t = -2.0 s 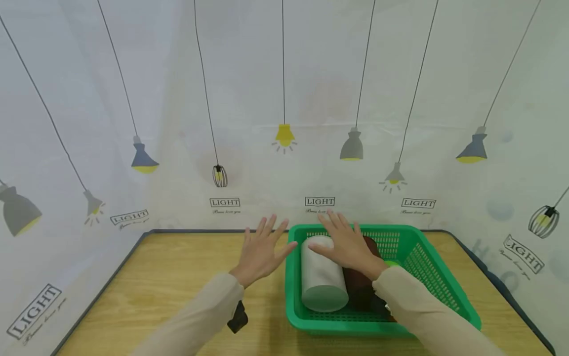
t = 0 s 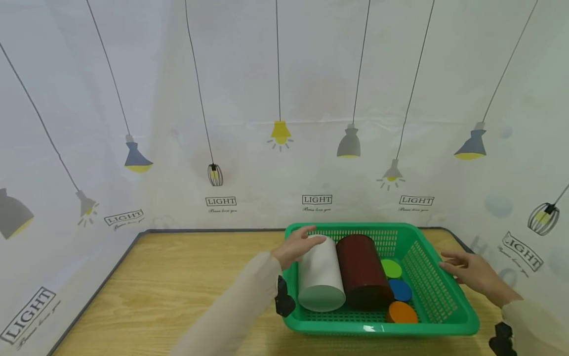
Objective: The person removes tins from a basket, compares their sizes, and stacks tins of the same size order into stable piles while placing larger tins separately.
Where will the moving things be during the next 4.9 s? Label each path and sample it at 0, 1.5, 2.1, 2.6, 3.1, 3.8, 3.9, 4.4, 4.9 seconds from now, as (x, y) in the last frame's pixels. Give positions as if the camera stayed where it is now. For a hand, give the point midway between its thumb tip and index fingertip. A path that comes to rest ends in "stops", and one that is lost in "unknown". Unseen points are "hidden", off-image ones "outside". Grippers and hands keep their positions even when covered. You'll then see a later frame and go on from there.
large white tin: (320, 273) (322, 273) (323, 273) (326, 273) (326, 273) (326, 272) (325, 272) (324, 263) (320, 256)
left hand: (319, 229) (319, 241) (316, 241) (316, 242) (316, 244) (316, 246) (317, 246) (317, 237) (313, 229)

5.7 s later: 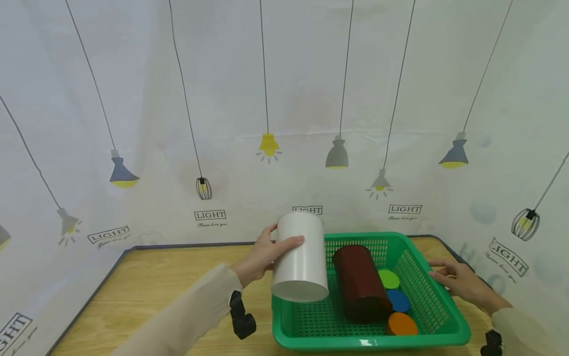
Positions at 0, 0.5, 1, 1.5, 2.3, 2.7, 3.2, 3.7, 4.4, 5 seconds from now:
large white tin: (300, 257) (259, 251) (219, 264) (186, 267) (175, 273) (176, 272) (180, 272) stops
left hand: (289, 227) (249, 225) (203, 238) (168, 248) (169, 254) (171, 254) (179, 258) (183, 264) (173, 259) (220, 208)

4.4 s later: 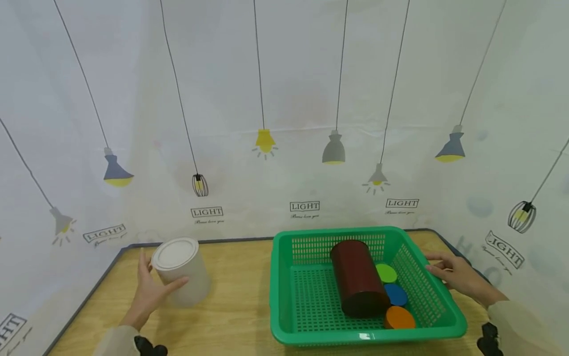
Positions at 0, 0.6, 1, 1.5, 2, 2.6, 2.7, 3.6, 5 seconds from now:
large dark red tin: (359, 278) (359, 278) (359, 278) (359, 278) (360, 278) (357, 277) (355, 277) (332, 278) (320, 278)
left hand: (170, 257) (216, 205) (304, 194) (348, 230) (350, 245) (346, 250) (344, 250) (331, 254) (312, 248)

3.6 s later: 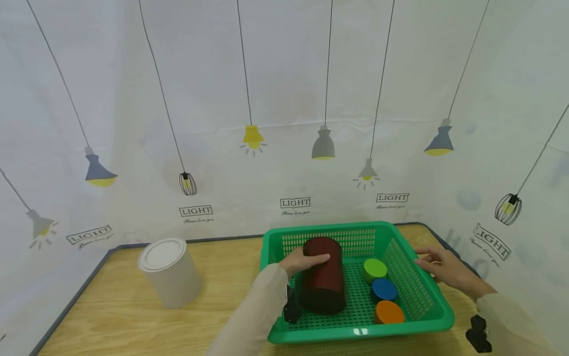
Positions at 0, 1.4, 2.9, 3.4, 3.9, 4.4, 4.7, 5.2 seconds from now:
large dark red tin: (323, 275) (311, 274) (234, 241) (176, 252) (144, 288) (140, 313) (147, 319) (159, 321)
left hand: (321, 251) (302, 245) (227, 207) (160, 219) (134, 266) (138, 299) (147, 306) (159, 308)

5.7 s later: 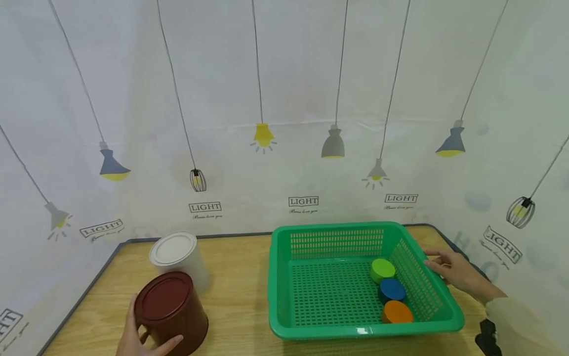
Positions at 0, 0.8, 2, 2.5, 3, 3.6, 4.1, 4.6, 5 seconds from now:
large dark red tin: (172, 314) (170, 299) stops
left hand: (165, 304) (155, 291) (358, 248) (365, 243) (367, 250) (366, 255) (377, 263) (383, 264) (375, 261)

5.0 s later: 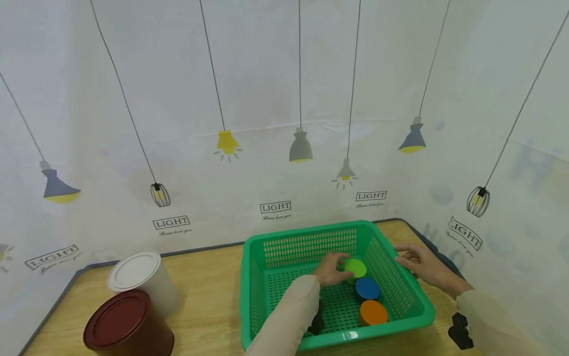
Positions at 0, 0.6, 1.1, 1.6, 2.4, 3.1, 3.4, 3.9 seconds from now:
small lime green tin: (355, 269) (355, 269) (352, 273) (352, 276) (348, 287) (337, 270) (321, 256) (277, 233)
left hand: (350, 261) (353, 260) (346, 265) (347, 266) (346, 276) (341, 268) (326, 256) (287, 235)

